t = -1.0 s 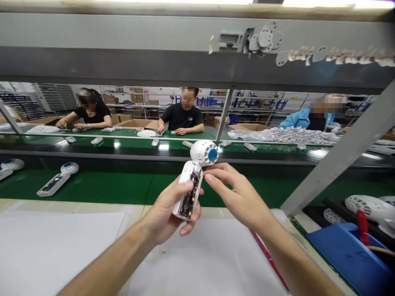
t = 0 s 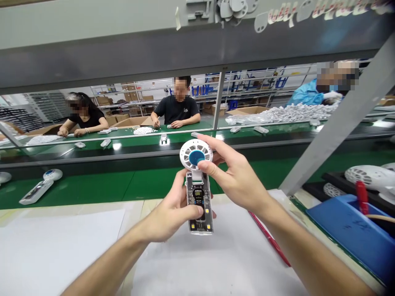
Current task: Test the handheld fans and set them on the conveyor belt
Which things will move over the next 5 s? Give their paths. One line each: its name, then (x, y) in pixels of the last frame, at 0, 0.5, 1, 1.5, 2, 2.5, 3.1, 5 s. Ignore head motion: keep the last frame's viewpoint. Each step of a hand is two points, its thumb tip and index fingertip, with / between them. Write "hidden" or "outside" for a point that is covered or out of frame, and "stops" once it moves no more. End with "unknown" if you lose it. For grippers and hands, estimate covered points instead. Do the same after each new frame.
white handheld fan: hidden (193, 184) (195, 187) hidden hidden (158, 187) hidden (110, 196)
left hand: (206, 205)/(199, 170) (204, 201)/(198, 170) (209, 208)/(199, 174) (207, 205)/(199, 173) (206, 205)/(198, 175) (191, 189)/(185, 183) (187, 189)/(183, 192) (136, 173)/(131, 155)
right hand: (198, 161)/(196, 137) (198, 158)/(196, 138) (196, 158)/(192, 141) (196, 160)/(194, 140) (196, 161)/(195, 138) (195, 186)/(180, 154) (207, 188)/(178, 184) (264, 139)/(236, 163)

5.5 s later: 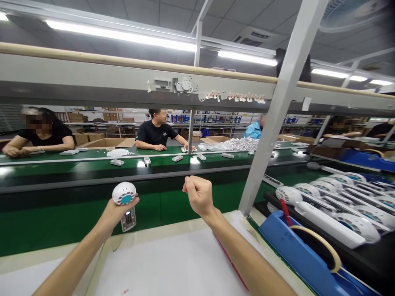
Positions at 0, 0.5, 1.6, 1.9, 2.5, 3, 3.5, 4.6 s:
white handheld fan: (126, 204) (117, 205) outside stops
white handheld fan: hidden (225, 180) (225, 180) (225, 180) (225, 180) (225, 180) (193, 184) (154, 175)
left hand: (141, 197)/(137, 193) (126, 204)/(118, 203) (152, 222)/(149, 230) stops
right hand: (187, 177)/(185, 194) (180, 182)/(184, 197) (167, 217)/(172, 225) (166, 217)/(172, 224) (175, 195)/(177, 199) (221, 184)/(230, 176) (207, 181)/(209, 183) (170, 192)/(176, 164)

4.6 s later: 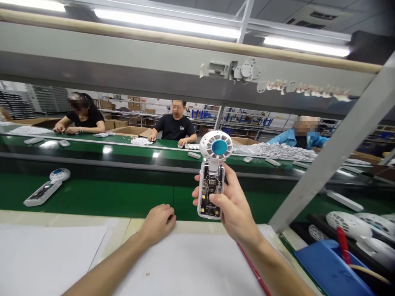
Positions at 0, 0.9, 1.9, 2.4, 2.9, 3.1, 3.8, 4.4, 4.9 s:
white handheld fan: (213, 174) (213, 179) (230, 212) (245, 203) (262, 192) hidden (211, 199) (189, 201) (189, 201)
right hand: (208, 193)/(215, 163) (209, 196)/(209, 164) (223, 188)/(213, 187) unknown

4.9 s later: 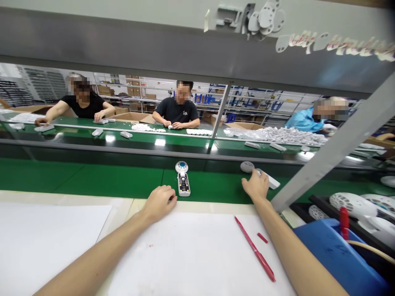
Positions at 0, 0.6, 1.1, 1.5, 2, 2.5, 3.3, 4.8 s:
white handheld fan: (259, 173) (259, 173) (238, 172) (234, 171) (239, 161) (219, 158) (209, 164) (220, 181)
left hand: (174, 196)/(172, 202) (172, 195)/(176, 190) (176, 198)/(179, 196) (175, 198)/(178, 197) (173, 196)/(177, 194) (173, 197)/(177, 195) (174, 197)/(177, 197) (174, 196)/(177, 199)
right hand: (245, 178)/(253, 170) (245, 181)/(254, 173) (244, 181)/(252, 175) (235, 175)/(238, 178) (228, 165)/(225, 157) (213, 176)/(215, 145) (206, 187)/(208, 150) (211, 173)/(208, 167)

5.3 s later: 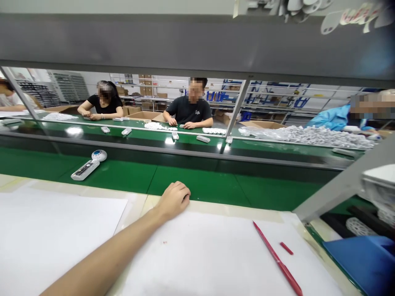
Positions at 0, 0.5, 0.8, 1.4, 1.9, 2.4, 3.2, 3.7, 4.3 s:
white handheld fan: (262, 180) (257, 177) (255, 175) (220, 184) (212, 182) stops

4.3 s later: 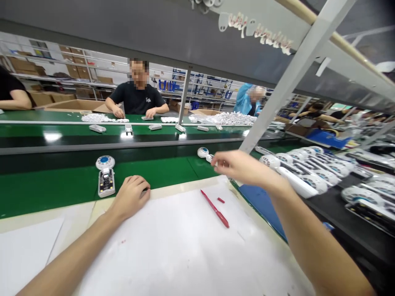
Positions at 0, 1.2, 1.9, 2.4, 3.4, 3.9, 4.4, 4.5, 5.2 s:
white handheld fan: (207, 156) (207, 156) (207, 156) (207, 156) (207, 156) (207, 156) (207, 156) (207, 156) (101, 172)
red pen: (215, 209) (215, 209) (215, 210) (214, 208) (230, 206) (248, 233) (249, 233) (250, 228) (251, 216)
red pen cap: (221, 200) (200, 188) (199, 189) hidden hidden hidden hidden hidden hidden
left hand: (149, 189)/(150, 190) (148, 188)/(149, 191) (148, 188)/(149, 192) (147, 188)/(149, 191) (148, 188)/(149, 192) (148, 189)/(150, 193) (146, 187)/(148, 189) (144, 184)/(146, 187) (126, 171)/(118, 169)
right hand: (219, 169)/(214, 169) (204, 184)/(197, 189) (203, 186)/(196, 191) (199, 188)/(192, 185) (232, 183)/(232, 186) (265, 213)/(263, 238) (260, 209)/(249, 231) (263, 203)/(250, 224) (261, 191)/(266, 220)

